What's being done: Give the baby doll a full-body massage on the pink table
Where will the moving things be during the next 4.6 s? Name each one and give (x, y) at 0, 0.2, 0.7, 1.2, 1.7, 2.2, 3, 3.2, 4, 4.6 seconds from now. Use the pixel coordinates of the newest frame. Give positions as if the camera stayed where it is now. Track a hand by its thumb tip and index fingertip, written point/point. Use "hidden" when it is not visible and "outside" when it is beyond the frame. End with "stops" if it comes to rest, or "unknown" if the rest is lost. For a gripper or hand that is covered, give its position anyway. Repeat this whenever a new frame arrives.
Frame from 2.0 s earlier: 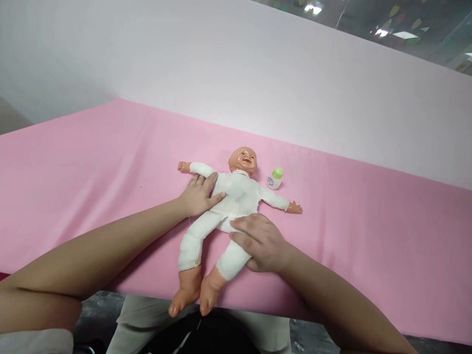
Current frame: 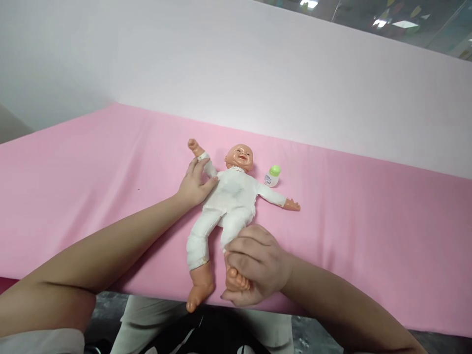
left hand: (216, 178)/(208, 160) (224, 194)/(227, 173) (226, 201)/(234, 190) (211, 174)/(204, 159) (216, 180)/(217, 165) (227, 202)/(236, 190) (208, 171)/(202, 159) (212, 174)/(210, 160) (230, 203)/(237, 189) (208, 169)/(203, 157)
right hand: (223, 300)/(226, 268) (233, 253)/(236, 231) (239, 219)/(241, 200) (212, 317)/(225, 274) (214, 339)/(220, 289) (234, 220)/(241, 200) (215, 329)/(224, 281) (212, 328)/(219, 285) (236, 219)/(238, 198) (213, 320)/(219, 280)

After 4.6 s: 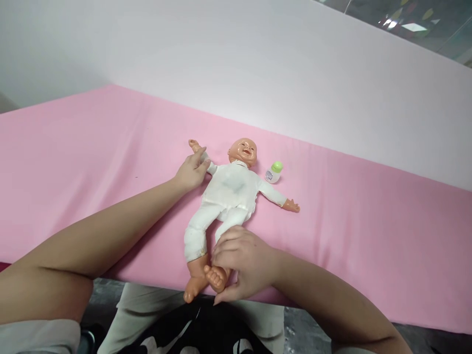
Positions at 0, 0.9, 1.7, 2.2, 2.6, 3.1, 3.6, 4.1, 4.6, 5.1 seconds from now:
left hand: (209, 160)/(204, 148) (228, 196)/(237, 184) (207, 158)/(197, 145) (226, 186)/(232, 167) (230, 198)/(237, 183) (219, 172)/(219, 156) (211, 164)/(206, 150) (229, 196)/(237, 176) (229, 192)/(236, 175) (206, 162)/(202, 153)
right hand: (211, 310)/(217, 271) (238, 213)/(242, 192) (214, 313)/(228, 266) (219, 292)/(224, 254) (238, 215)/(242, 194) (220, 258)/(227, 227) (209, 309)/(220, 267) (232, 238)/(234, 215) (234, 221)/(237, 201) (212, 301)/(225, 267)

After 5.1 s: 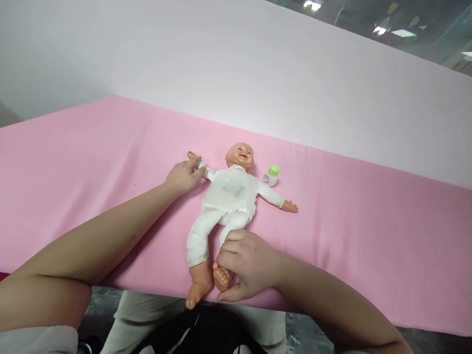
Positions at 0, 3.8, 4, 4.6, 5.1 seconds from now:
baby doll in white: (232, 196) (230, 192) (231, 193) (235, 187) (238, 187)
right hand: (213, 306)/(226, 271) (239, 206)/(244, 199) (240, 205)/(244, 202) (235, 211)/(245, 187) (234, 218)/(246, 187)

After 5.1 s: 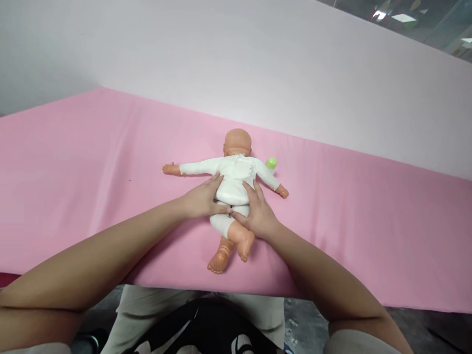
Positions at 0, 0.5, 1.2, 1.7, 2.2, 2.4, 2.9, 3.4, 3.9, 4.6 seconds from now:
baby doll in white: (235, 182) (235, 182) (235, 186) (232, 193) (232, 192) (232, 192) (231, 192) (230, 193) stops
left hand: (232, 209)/(230, 176) (219, 214)/(225, 173) (229, 208)/(225, 200) (227, 197)/(221, 183) (234, 210)/(239, 189) (226, 194)/(218, 188) (228, 208)/(220, 212) (226, 205)/(217, 212) (224, 208)/(212, 213) (225, 202)/(217, 208)
right hand: (232, 214)/(243, 182) (246, 217)/(242, 184) (240, 214)/(239, 204) (236, 218)/(239, 211) (235, 217)/(241, 211) (235, 218)/(240, 211) (231, 214)/(235, 211) (234, 206)/(247, 216) (238, 216)/(254, 220) (227, 205)/(242, 215)

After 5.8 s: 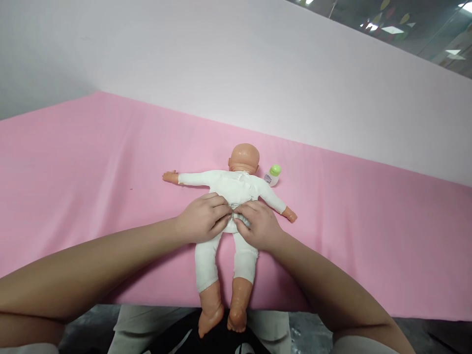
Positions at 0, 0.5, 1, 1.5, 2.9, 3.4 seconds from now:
left hand: (229, 215)/(233, 215) (227, 216)/(238, 203) (226, 209)/(230, 210) (229, 212)/(237, 202) (228, 218)/(236, 184) (228, 206)/(223, 184)
right hand: (236, 219)/(234, 216) (238, 217)/(234, 206) (240, 213)/(234, 211) (240, 213)/(234, 204) (238, 214)/(242, 186) (241, 209)/(245, 185)

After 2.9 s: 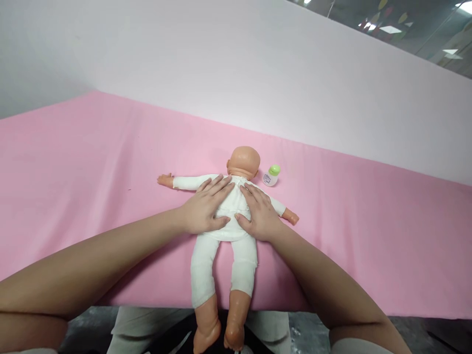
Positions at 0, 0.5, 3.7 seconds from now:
baby doll in white: (232, 207) (232, 207) (270, 292)
left hand: (227, 218)/(235, 184) (226, 206)/(221, 183) (243, 303)/(259, 289)

